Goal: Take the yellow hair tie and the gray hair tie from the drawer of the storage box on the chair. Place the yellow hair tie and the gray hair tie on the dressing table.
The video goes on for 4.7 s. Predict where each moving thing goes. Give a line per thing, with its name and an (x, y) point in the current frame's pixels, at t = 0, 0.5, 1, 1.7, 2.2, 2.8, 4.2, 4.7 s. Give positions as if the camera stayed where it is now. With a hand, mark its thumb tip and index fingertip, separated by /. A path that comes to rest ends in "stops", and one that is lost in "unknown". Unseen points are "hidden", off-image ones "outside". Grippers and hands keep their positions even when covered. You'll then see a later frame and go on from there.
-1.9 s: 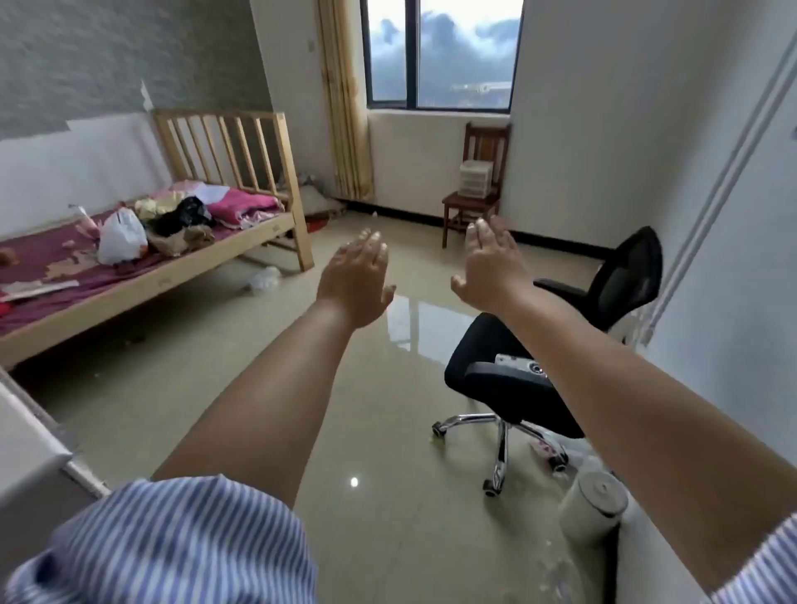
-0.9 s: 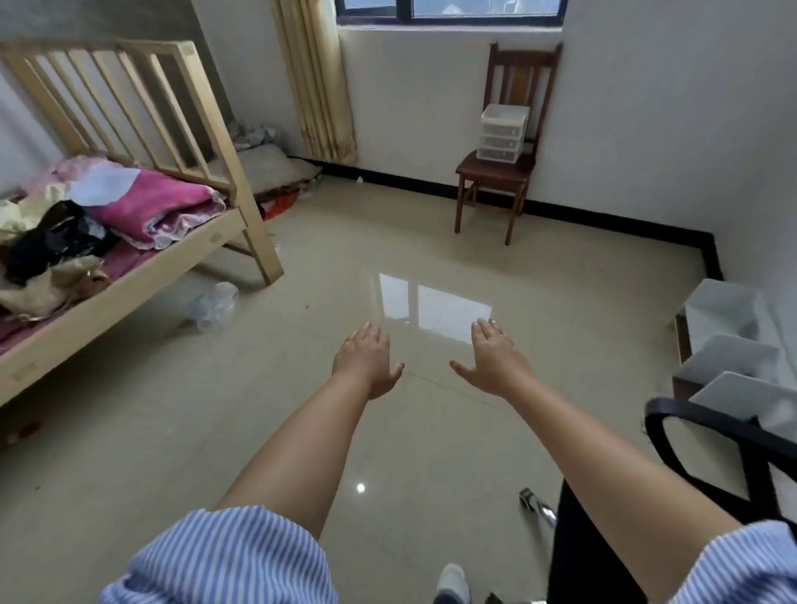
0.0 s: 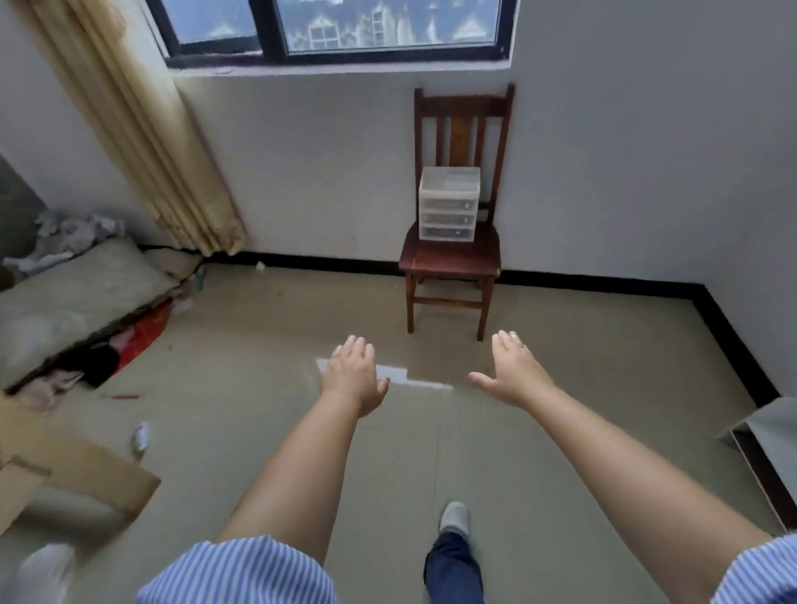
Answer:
yellow hair tie: hidden hidden hidden hidden (432, 210) (434, 233) hidden hidden
gray scrunchie hair tie: hidden hidden hidden hidden (457, 207) (449, 211) (496, 154) (451, 199)
clear plastic drawer: (446, 233) (446, 233) (446, 233) (445, 217) (444, 215) (444, 215) hidden hidden
left hand: (385, 372)/(364, 338) (388, 207)/(375, 192) (413, 186)/(409, 176) (427, 204)/(424, 199) (423, 210)/(428, 207) (427, 235)/(431, 237) (485, 165)/(488, 173) (512, 226)/(520, 236)
right hand: (469, 372)/(496, 331) (437, 207)/(457, 191) (446, 202)/(460, 202) (441, 221)/(444, 214) (436, 234)/(433, 237) (453, 227)/(455, 231) (505, 168)/(507, 174) (467, 225)/(460, 248)

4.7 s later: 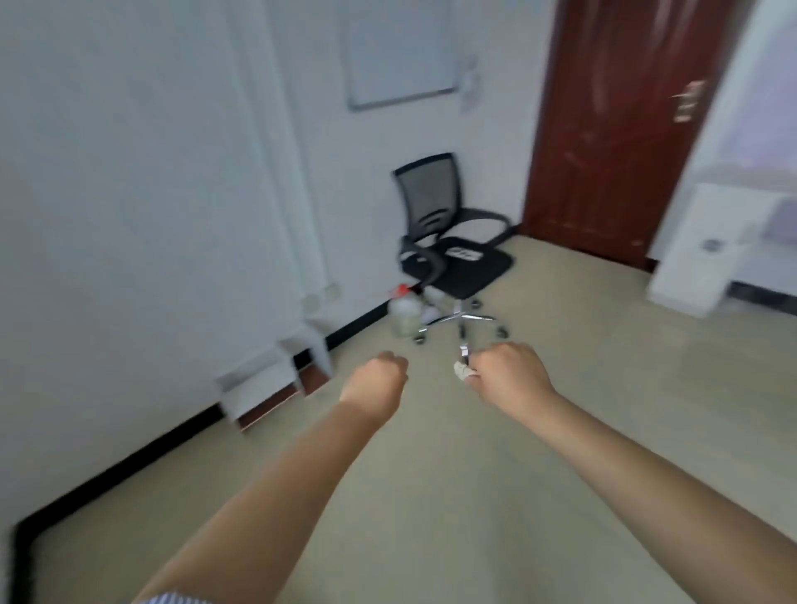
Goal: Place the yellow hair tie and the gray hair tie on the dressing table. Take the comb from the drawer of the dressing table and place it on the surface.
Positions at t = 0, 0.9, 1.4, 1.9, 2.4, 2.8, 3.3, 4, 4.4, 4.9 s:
gray scrunchie hair tie: (464, 371) outside outside outside outside outside stops
left hand: (397, 371)/(390, 375) outside outside outside outside outside outside outside outside outside
right hand: (460, 362)/(474, 370) outside outside outside outside outside outside outside outside outside

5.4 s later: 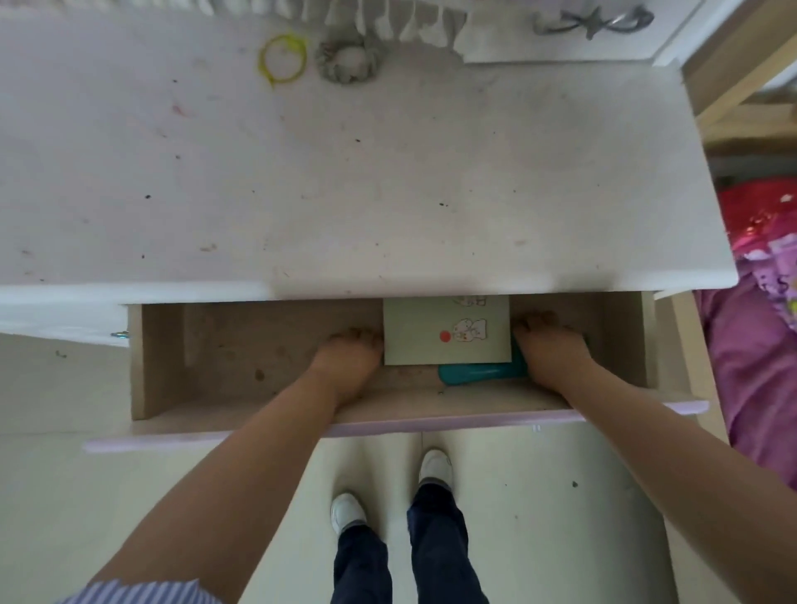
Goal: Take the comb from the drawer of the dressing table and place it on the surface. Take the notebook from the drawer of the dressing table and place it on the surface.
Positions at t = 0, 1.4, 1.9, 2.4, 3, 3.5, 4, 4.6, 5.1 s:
lavender-front wooden drawer: (398, 380) (398, 380) (398, 380) (398, 380) (398, 380) (398, 380) (398, 380) (398, 380) (425, 358)
wide-tooth teal comb: (504, 366) (90, 175) (42, 177) (5, 158) stops
pale green notebook: (446, 329) (446, 329) (446, 329) (446, 329) (441, 336) (360, 372) (169, 330) (182, 175) (183, 170)
left hand: (360, 347)/(369, 332) outside outside (73, 320)/(108, 309) (384, 356)/(388, 350) (297, 382)/(291, 399) (32, 292)/(30, 271) (162, 289)/(123, 233) (299, 448)/(275, 327)
right hand: (534, 350)/(519, 326) (68, 139)/(78, 148) (9, 141)/(5, 124) (186, 260)/(220, 253) (468, 343)/(498, 338) (414, 369)/(421, 389) (248, 322)/(238, 327) (248, 239)/(266, 236) (473, 452)/(439, 349)

